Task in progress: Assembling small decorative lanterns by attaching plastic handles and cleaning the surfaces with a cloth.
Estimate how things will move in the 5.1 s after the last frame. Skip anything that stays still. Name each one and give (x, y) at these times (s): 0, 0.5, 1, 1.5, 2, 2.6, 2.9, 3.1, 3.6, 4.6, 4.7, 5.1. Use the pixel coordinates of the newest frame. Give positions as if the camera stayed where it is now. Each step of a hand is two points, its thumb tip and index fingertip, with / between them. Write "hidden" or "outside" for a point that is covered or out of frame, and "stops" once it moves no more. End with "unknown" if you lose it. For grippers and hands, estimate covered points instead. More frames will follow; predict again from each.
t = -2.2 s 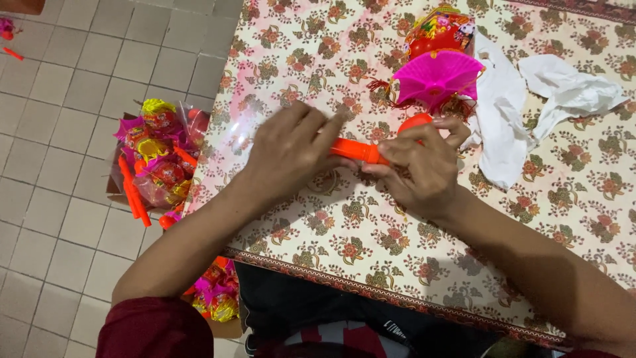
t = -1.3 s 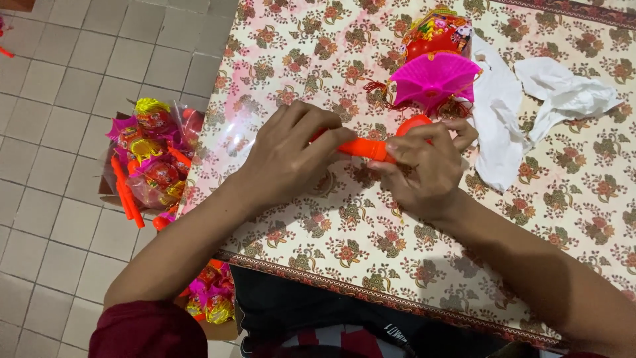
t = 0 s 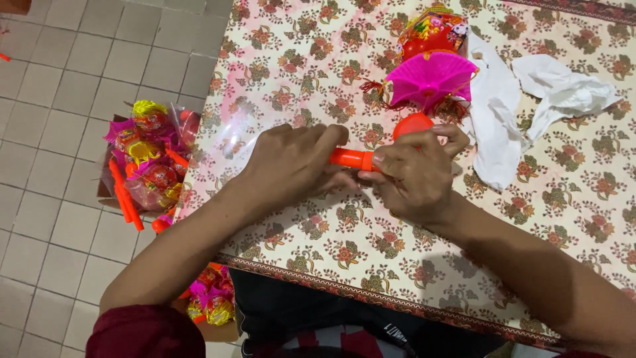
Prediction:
red lantern with pink canopy: (432, 58) (432, 58) (432, 58) (435, 59) (417, 69) (394, 98) (392, 97) (392, 97) (403, 73) (409, 72) stops
orange plastic handle tube: (344, 157) (346, 153) (352, 151) (337, 115) (325, 99) (319, 98) (321, 99) (322, 100) (322, 124) (363, 155) (361, 156) (351, 159)
left hand: (352, 178)/(337, 143) (346, 155)/(329, 150) (351, 161)/(345, 139) (329, 129)/(341, 98) (313, 109)/(332, 86) (306, 102)/(323, 107) (308, 106)/(329, 96) (314, 111)/(329, 98) (329, 129)/(338, 105) (348, 148)/(356, 144) (350, 150)/(356, 144) (361, 186)/(357, 143)
right hand: (363, 171)/(374, 159) (359, 167)/(371, 155) (362, 165)/(376, 156) (517, 59)/(505, 40) (419, 104)/(444, 39) (380, 139)/(422, 73) (383, 132)/(419, 72) (384, 130)/(421, 72) (398, 108)/(428, 60) (377, 172)/(382, 146) (375, 175)/(384, 145) (374, 172)/(387, 147)

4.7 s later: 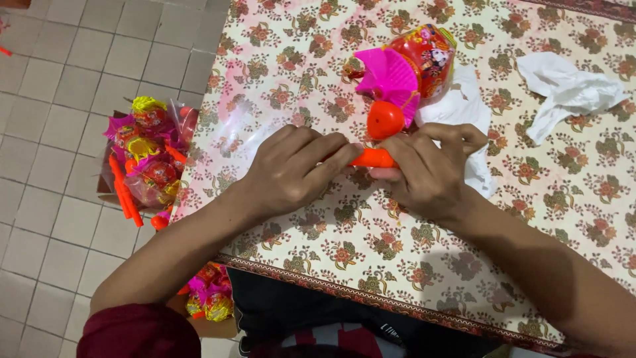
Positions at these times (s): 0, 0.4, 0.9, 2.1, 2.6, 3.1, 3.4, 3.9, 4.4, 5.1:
orange plastic handle tube: (358, 157) (348, 160) (345, 167) (338, 177) (336, 185) (313, 163) (333, 165) (297, 133) (308, 166) (289, 137)
blue and white battery: hidden hidden hidden hidden (347, 185) (320, 165) (344, 165) (358, 186) (337, 186) (305, 186)
left hand: (347, 150)/(352, 145) (358, 187)/(354, 144) (345, 181)/(331, 156) (354, 196)/(352, 172) (338, 192)/(349, 183) (328, 156)/(346, 150) (340, 176)/(351, 151) (291, 166)/(301, 142) (312, 194)/(302, 163) (309, 135)/(312, 136)
right hand: (372, 176)/(382, 146) (372, 173)/(385, 148) (367, 180)/(378, 159) (364, 181)/(364, 182) (390, 224)/(374, 189) (356, 155)/(365, 148) (360, 183)/(372, 158) (367, 191)/(366, 196) (336, 194)/(340, 186) (365, 185)/(361, 178)

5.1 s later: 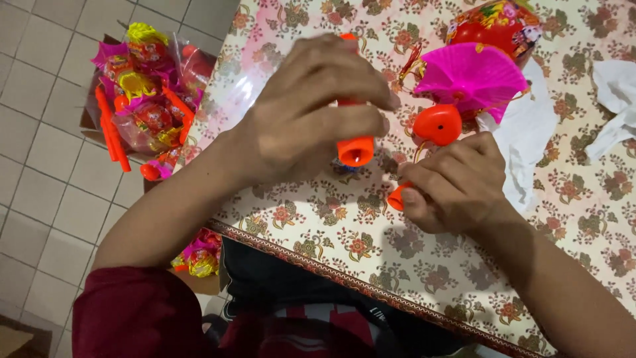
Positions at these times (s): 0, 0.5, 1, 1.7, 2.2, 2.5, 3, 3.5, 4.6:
orange plastic handle tube: (352, 114) (365, 102) (325, 32) (379, 144) (378, 116) (386, 125) (365, 122) (383, 139) (389, 132)
blue and white battery: hidden hidden (389, 143) (367, 157) (352, 167) stops
left hand: (378, 115)/(382, 118) (424, 133)/(417, 140) (345, 48)/(330, 41) (395, 124)/(408, 124) (404, 112)/(411, 97) (380, 134)/(406, 106) (380, 136)/(372, 115) (377, 138)/(389, 122) (397, 142)/(373, 118)
right hand: (409, 181)/(402, 170) (414, 180)/(402, 159) (404, 155)/(402, 145) (364, 205)/(355, 177) (391, 178)/(390, 164) (395, 178)/(399, 172) (380, 185)/(374, 162) (400, 154)/(415, 131) (423, 162)/(428, 129)

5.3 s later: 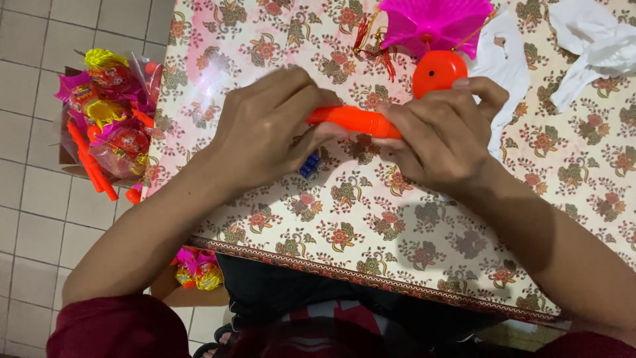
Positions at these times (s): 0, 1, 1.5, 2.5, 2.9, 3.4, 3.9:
red lantern with pink canopy: (437, 12) (437, 12) (437, 12) (437, 12) (432, 14) (405, 88) (384, 90)
orange plastic handle tube: (338, 116) (353, 120) (352, 125) (355, 135) (357, 139) (297, 59) (294, 100)
left hand: (346, 124)/(330, 107) (357, 135)/(343, 105) (353, 111)/(344, 108) (350, 121)/(349, 115) (343, 121)/(340, 124) (292, 80)/(315, 59) (357, 146)/(321, 18)
right hand: (375, 139)/(384, 108) (385, 148)/(396, 117) (382, 147)/(395, 116) (382, 156)/(390, 129) (528, 79)/(512, 70) (395, 125)/(398, 56) (358, 152)/(424, 71)

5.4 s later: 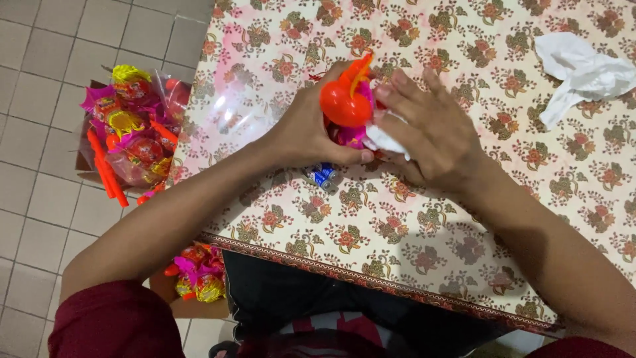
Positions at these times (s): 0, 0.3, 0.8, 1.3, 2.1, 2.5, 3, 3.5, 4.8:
red lantern with pink canopy: (370, 117) (381, 126) (374, 96) (387, 100) (380, 99) (378, 100) (374, 93) (369, 93) (378, 96)
orange plastic handle tube: (333, 114) (333, 118) (325, 95) (328, 91) (319, 90) (318, 82) (316, 86) (314, 73) (315, 97)
white wiping cloth: (388, 137) (402, 97) (394, 123) (424, 91) (410, 96) (403, 101) (399, 112) (415, 111) (441, 127)
left hand: (373, 159)/(372, 78) (376, 155)/(369, 78) (372, 110)/(353, 102) (368, 105)/(363, 88) (363, 85)/(353, 98) (360, 76)/(349, 92) (361, 84)/(354, 74) (346, 62)/(342, 93) (354, 106)/(348, 98)
right hand: (373, 144)/(379, 103) (410, 109)/(400, 67) (376, 151)/(372, 110) (426, 104)/(429, 44) (367, 142)/(387, 76) (412, 128)/(410, 68) (392, 125)/(398, 63) (394, 132)/(413, 63) (399, 108)/(411, 53)

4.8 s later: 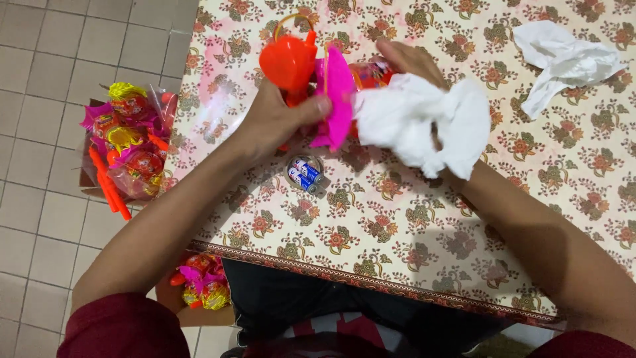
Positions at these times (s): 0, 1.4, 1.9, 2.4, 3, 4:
red lantern with pink canopy: (358, 94) (383, 102) (338, 79) (176, 99) (48, 200) (150, 154)
orange plastic handle tube: (295, 99) (326, 153) (258, 63) (126, 156) (42, 230) (135, 159)
white wiping cloth: (422, 121) (485, 29) (422, 57) (422, 57) (422, 57) hidden
left hand: (333, 106)/(329, 98) (346, 137)/(362, 104) (298, 90)/(287, 50) (93, 136)/(101, 69) (10, 221)/(4, 207) (148, 153)/(119, 157)
right hand: (379, 105)/(385, 50) (444, 53)/(440, 54) (386, 106)/(414, 12) (200, 144)/(219, 43) (41, 218)/(57, 190) (150, 152)/(147, 141)

